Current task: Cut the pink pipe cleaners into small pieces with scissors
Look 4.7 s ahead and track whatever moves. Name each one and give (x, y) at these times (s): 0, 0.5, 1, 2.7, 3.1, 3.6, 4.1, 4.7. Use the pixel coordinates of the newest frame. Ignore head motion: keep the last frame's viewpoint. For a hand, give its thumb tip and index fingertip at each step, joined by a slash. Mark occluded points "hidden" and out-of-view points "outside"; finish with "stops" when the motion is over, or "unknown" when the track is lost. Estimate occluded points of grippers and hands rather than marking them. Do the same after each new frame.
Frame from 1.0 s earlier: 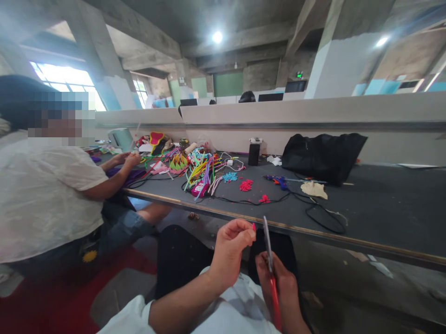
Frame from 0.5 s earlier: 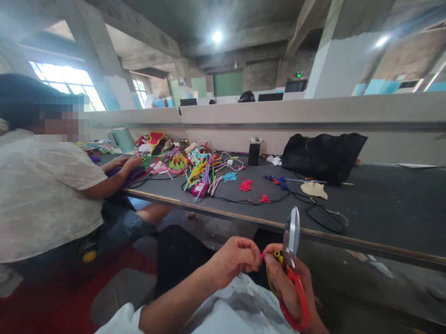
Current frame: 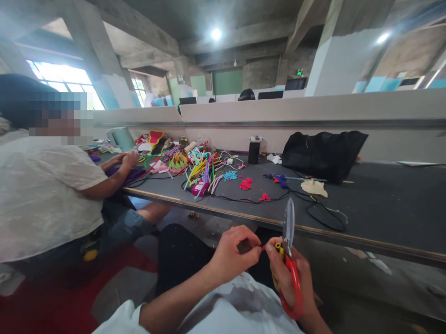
red-handled scissors: (290, 258) (287, 259) (264, 269) (273, 265) (275, 266) (278, 271) (276, 270) (275, 258)
small pink pipe cleaner piece: (263, 248) (262, 246) (251, 223) (251, 223) (250, 218) (255, 185) hidden hidden
small pink pipe cleaner piece: hidden hidden hidden hidden hidden hidden (264, 195) (252, 205)
left hand: (260, 250)/(260, 250) (258, 250)/(259, 252) (254, 229)/(253, 232) (252, 228)/(251, 232) (247, 224)/(248, 223) (258, 189)/(256, 187) (265, 198)/(263, 195) (253, 209)/(254, 211)
right hand: (269, 247)/(267, 248) (269, 247)/(267, 249) (251, 260)/(254, 255) (257, 255)/(258, 266) (262, 258)/(262, 266) (265, 263)/(263, 266) (264, 264)/(262, 267) (261, 251)/(265, 246)

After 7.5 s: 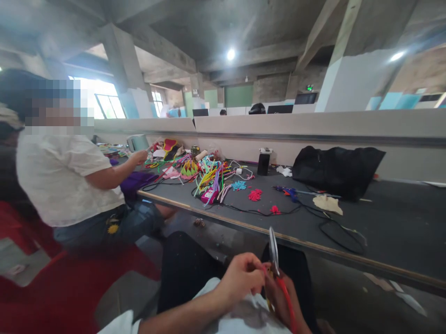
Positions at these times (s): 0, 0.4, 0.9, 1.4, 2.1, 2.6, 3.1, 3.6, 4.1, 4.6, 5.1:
red-handled scissors: (278, 275) (277, 280) (280, 281) (289, 274) (275, 283) (275, 285) (282, 279) (290, 271) (278, 272) (271, 270) (269, 270)
small pink pipe cleaner piece: (266, 269) hidden hidden hidden (259, 234) (261, 235) (268, 272) (266, 247) (264, 225) (260, 224) (259, 226)
left hand: (268, 274)/(264, 271) (260, 279)/(259, 281) (262, 279)/(263, 281) (265, 272)/(267, 275) (262, 240)/(258, 245) (264, 242)/(259, 247) (268, 276)/(264, 275) (264, 271)/(267, 277) (263, 229)/(261, 233) (261, 228)/(259, 232) (259, 229)/(258, 233)
right hand: (263, 267)/(260, 271) (261, 271)/(261, 276) (266, 272)/(265, 279) (271, 266)/(269, 274) (260, 275)/(262, 270) (263, 276)/(264, 279) unknown

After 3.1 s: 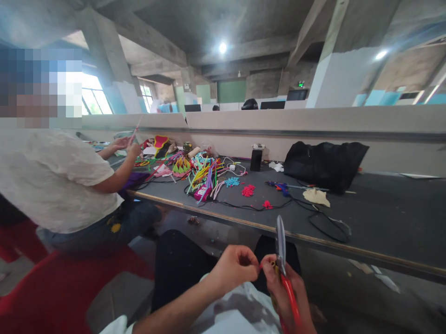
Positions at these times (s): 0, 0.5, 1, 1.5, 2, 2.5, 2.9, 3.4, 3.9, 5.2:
red-handled scissors: (274, 271) (282, 263) (270, 265) (264, 263) (262, 263) (285, 262) (288, 268) (285, 273) (264, 274) (269, 273)
small pink pipe cleaner piece: (261, 265) (258, 242) (256, 221) (253, 220) (252, 222) (257, 244) (263, 260) (258, 245) (252, 228) (258, 229)
left hand: (261, 269)/(257, 269) (257, 264)/(260, 270) (256, 225)/(254, 229) (253, 224)/(252, 228) (252, 225)/(251, 229) (253, 249)/(253, 251) (261, 262)/(263, 266) (258, 264)/(261, 269) (254, 232)/(252, 239) (259, 231)/(256, 238)

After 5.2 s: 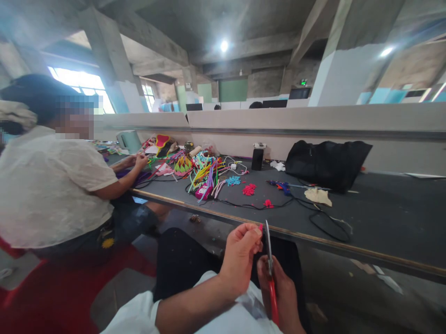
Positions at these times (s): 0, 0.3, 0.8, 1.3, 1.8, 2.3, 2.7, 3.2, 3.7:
red-handled scissors: (271, 271) (269, 272) (269, 273) (285, 270) (285, 269) (288, 271) (265, 273) stops
small pink pipe cleaner piece: (261, 228) (262, 228) (262, 229) (263, 261) (264, 261) (254, 235) (252, 228) stops
left hand: (262, 230)/(259, 237) (262, 231)/(259, 239) (262, 231)/(259, 239) (264, 263)/(260, 268) (262, 265)/(261, 270) (254, 240)/(253, 246) (252, 232)/(251, 236) stops
right hand: (259, 264)/(258, 268) (257, 267)/(257, 269) (259, 265)/(257, 276) (267, 261)/(263, 262) (268, 259)/(264, 262) (270, 258)/(269, 262) (255, 267)/(258, 268) stops

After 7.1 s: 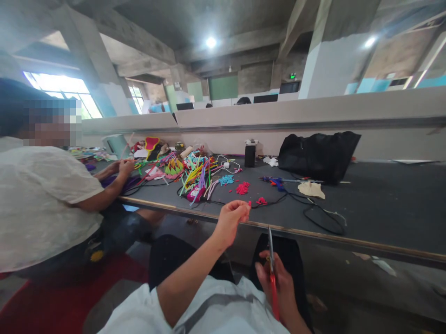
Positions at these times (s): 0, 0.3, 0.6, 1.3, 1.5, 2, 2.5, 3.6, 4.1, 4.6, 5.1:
red-handled scissors: (272, 272) (264, 265) (262, 268) (265, 272) (265, 272) (279, 273) (279, 272) (261, 280) (261, 282) (261, 281) (284, 275)
small pink pipe cleaner piece: (249, 204) (248, 219) (246, 223) (247, 227) (247, 227) (255, 251) (254, 264) (242, 235) (245, 236) (245, 236) (253, 265)
left hand: (250, 206)/(252, 212) (249, 221)/(248, 225) (246, 227)/(245, 230) (248, 231)/(246, 234) (249, 232)/(246, 235) (253, 255)/(251, 256) (253, 267)/(254, 272) (246, 242)/(241, 244) (248, 242)/(244, 245) (248, 243)/(245, 246) (247, 275)/(248, 272)
right hand: (257, 264)/(261, 259) (250, 259)/(256, 253) (249, 263)/(255, 257) (258, 263)/(260, 266) (259, 265)/(261, 268) (259, 262)/(257, 257) (260, 262)/(257, 267) (247, 273)/(249, 274) (249, 275)/(250, 278) (249, 274)/(251, 280) (260, 269)/(256, 258)

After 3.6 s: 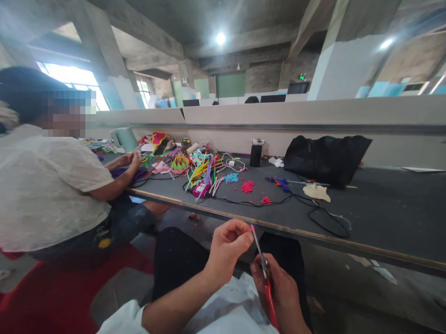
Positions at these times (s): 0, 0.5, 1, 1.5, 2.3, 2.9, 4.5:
red-handled scissors: (266, 273) (266, 275) (266, 274) (290, 269) (288, 266) (265, 273) (286, 270)
small pink pipe cleaner piece: (252, 228) (255, 230) (255, 230) (261, 258) (264, 256) (253, 231) (260, 255)
left hand: (255, 235)/(250, 237) (258, 235)/(254, 238) (258, 236)/(254, 239) (254, 267)/(256, 264) (260, 258)/(265, 263) (257, 236)/(250, 240) (254, 262)/(256, 259)
right hand: (252, 266)/(254, 267) (255, 267)/(255, 270) (255, 266)/(256, 272) (267, 262)/(262, 252) (268, 256)/(265, 256) (250, 267)/(253, 262) (265, 262)/(261, 258)

